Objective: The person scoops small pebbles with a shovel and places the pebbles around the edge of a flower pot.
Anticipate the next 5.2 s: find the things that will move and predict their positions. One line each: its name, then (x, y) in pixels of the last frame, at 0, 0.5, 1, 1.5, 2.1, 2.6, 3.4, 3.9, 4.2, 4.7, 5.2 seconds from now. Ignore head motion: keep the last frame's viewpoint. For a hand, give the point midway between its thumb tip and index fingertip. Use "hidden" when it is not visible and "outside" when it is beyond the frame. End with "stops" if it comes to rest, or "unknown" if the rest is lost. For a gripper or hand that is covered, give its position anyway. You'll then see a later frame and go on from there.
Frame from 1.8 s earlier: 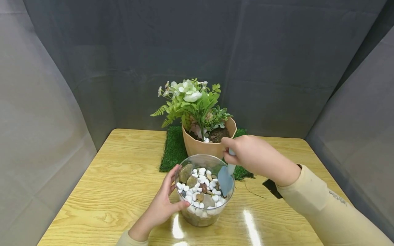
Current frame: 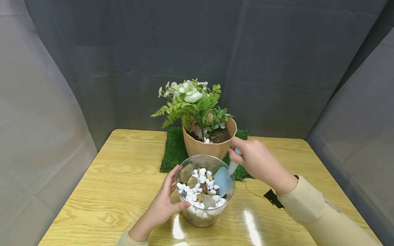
light blue shovel: (229, 173) (229, 173) (230, 173) (230, 174) (230, 174) (228, 176) (227, 177) (224, 179) stops
right hand: (240, 152) (242, 153) (244, 154) (245, 156) (250, 156) (250, 159) (252, 161) (247, 165) (249, 167) stops

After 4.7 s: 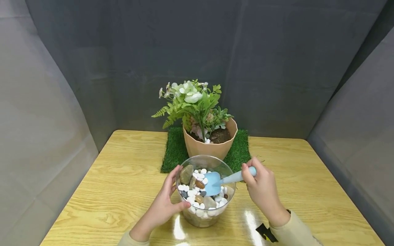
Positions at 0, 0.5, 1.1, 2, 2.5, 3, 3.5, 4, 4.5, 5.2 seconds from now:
scoop of white, brown and gray pebbles: (201, 182) (201, 182) (200, 179) (196, 180) (191, 182) stops

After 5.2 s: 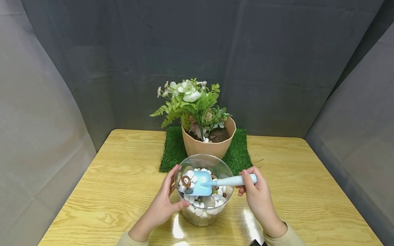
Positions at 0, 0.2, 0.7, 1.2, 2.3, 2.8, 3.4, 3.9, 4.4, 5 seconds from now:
light blue shovel: (218, 182) (219, 182) (222, 180) (225, 180) (241, 156) (241, 136) stops
scoop of white, brown and gray pebbles: (188, 182) (189, 181) (192, 178) (196, 176) (210, 150) (213, 129) (216, 130) stops
right hand: (246, 172) (248, 172) (251, 171) (254, 171) (272, 148) (271, 131) (270, 132) (268, 131) stops

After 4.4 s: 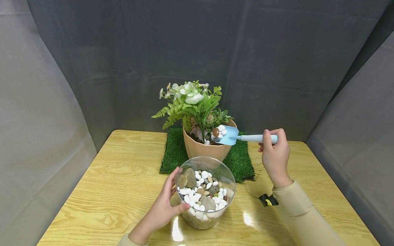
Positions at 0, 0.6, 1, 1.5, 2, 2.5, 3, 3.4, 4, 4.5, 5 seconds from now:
light blue shovel: (243, 138) (242, 137) (240, 134) (238, 134) (238, 134) (241, 132) (246, 143) (242, 162) (232, 181) (231, 179) (226, 181)
scoop of white, brown and gray pebbles: (219, 133) (219, 133) (218, 134) (217, 134) (211, 137) stops
right hand: (269, 134) (268, 132) (266, 127) (262, 124) (259, 125) (265, 126) (278, 139) (272, 155) (253, 168) (250, 165) (245, 168)

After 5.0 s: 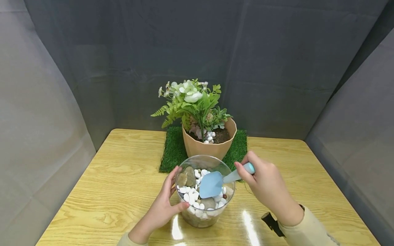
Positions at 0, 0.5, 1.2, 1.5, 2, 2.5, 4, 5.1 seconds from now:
light blue shovel: (225, 179) (224, 182) (226, 185) (226, 187) (224, 187) (223, 185) (220, 185) (218, 186)
right hand: (244, 166) (244, 168) (249, 172) (250, 176) (249, 177) (248, 172) stops

